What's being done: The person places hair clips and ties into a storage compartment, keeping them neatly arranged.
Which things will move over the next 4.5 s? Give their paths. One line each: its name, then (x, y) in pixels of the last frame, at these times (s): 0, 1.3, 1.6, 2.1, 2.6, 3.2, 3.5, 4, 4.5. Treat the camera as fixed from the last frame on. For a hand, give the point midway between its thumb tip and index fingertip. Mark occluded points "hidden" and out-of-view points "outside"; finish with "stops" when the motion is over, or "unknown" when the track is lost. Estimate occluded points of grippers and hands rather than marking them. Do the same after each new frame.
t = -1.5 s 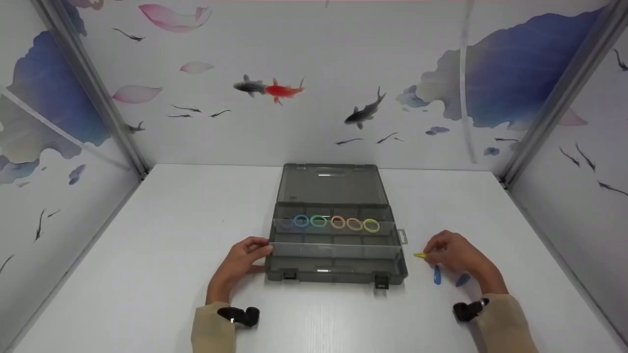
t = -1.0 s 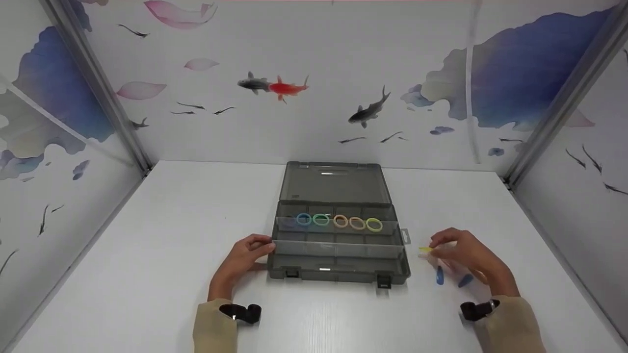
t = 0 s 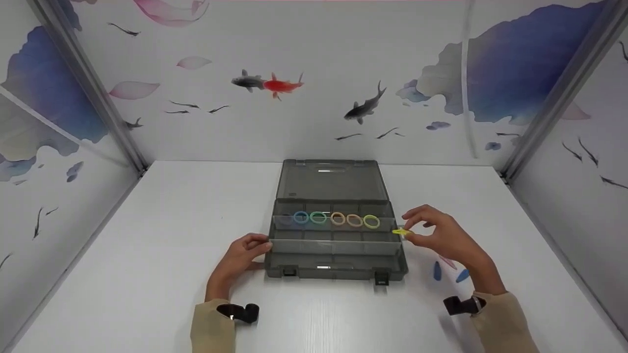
yellow hair clip: (400, 231) (316, 210) (300, 214) (283, 223) (284, 230) (281, 234) (281, 236) (283, 239) (286, 239)
right hand: (407, 235) (325, 215) (309, 218) (293, 226) (293, 232) (292, 235) (293, 235) (292, 237) (294, 228)

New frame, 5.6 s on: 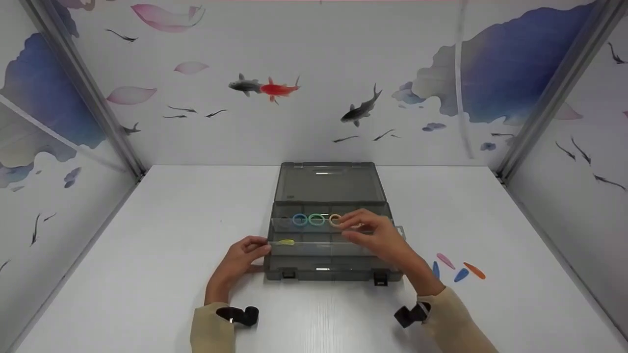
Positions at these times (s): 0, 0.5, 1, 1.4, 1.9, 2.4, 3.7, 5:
right hand: (345, 232) (378, 229) (403, 232) (418, 241) (430, 252) (433, 266) stops

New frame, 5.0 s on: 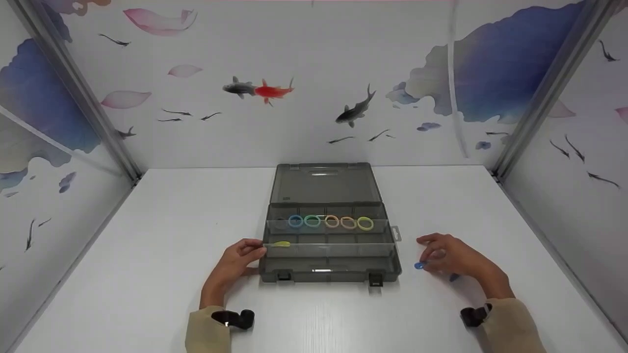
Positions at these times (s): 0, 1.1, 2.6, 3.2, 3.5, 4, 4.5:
blue hair clip: (423, 265) (410, 247) (335, 221) (309, 228) (296, 230) (297, 235) (296, 239)
right hand: (426, 266) (414, 250) (342, 224) (314, 230) (302, 233) (302, 238) (303, 239)

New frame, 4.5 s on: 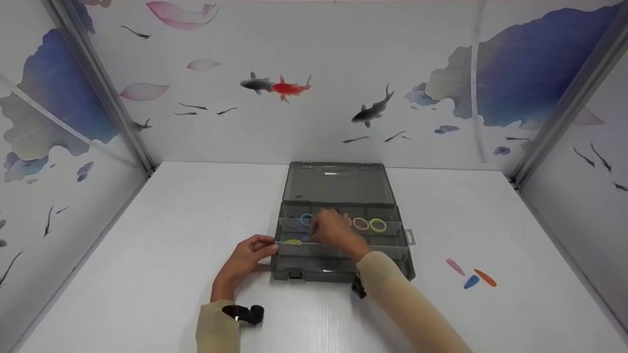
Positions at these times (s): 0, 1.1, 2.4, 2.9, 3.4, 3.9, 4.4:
right hand: (315, 238) (311, 237) (405, 239) (442, 243) (459, 250) (458, 264) (457, 267)

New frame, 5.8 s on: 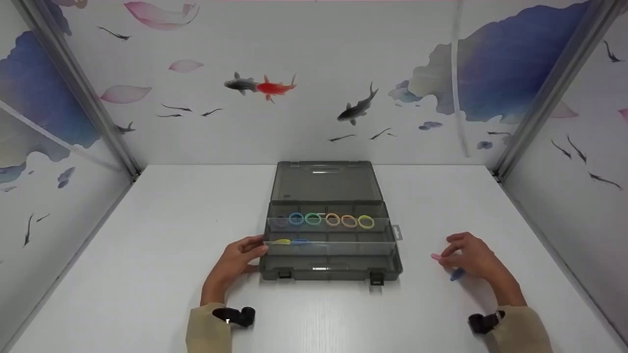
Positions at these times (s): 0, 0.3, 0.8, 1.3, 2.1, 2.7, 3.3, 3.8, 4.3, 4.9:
pink hair clip: (439, 258) (438, 254) (433, 237) (424, 226) (369, 219) (333, 219) (318, 226) (317, 231) (318, 237) (319, 242)
right hand: (444, 260) (443, 256) (438, 241) (426, 229) (375, 225) (340, 223) (324, 229) (323, 234) (321, 239) (322, 240)

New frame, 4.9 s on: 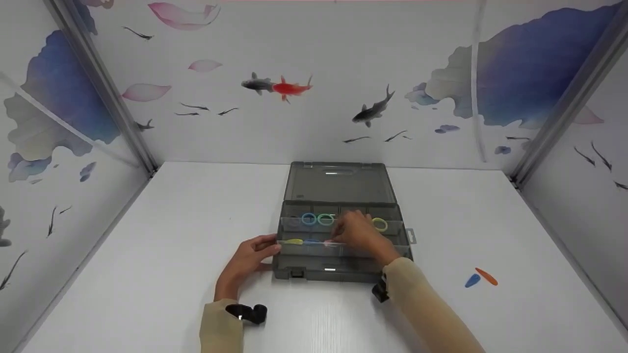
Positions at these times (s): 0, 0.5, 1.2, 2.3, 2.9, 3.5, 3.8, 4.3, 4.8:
right hand: (335, 241) (340, 234) (371, 245) (447, 248) (470, 270) (476, 277) stops

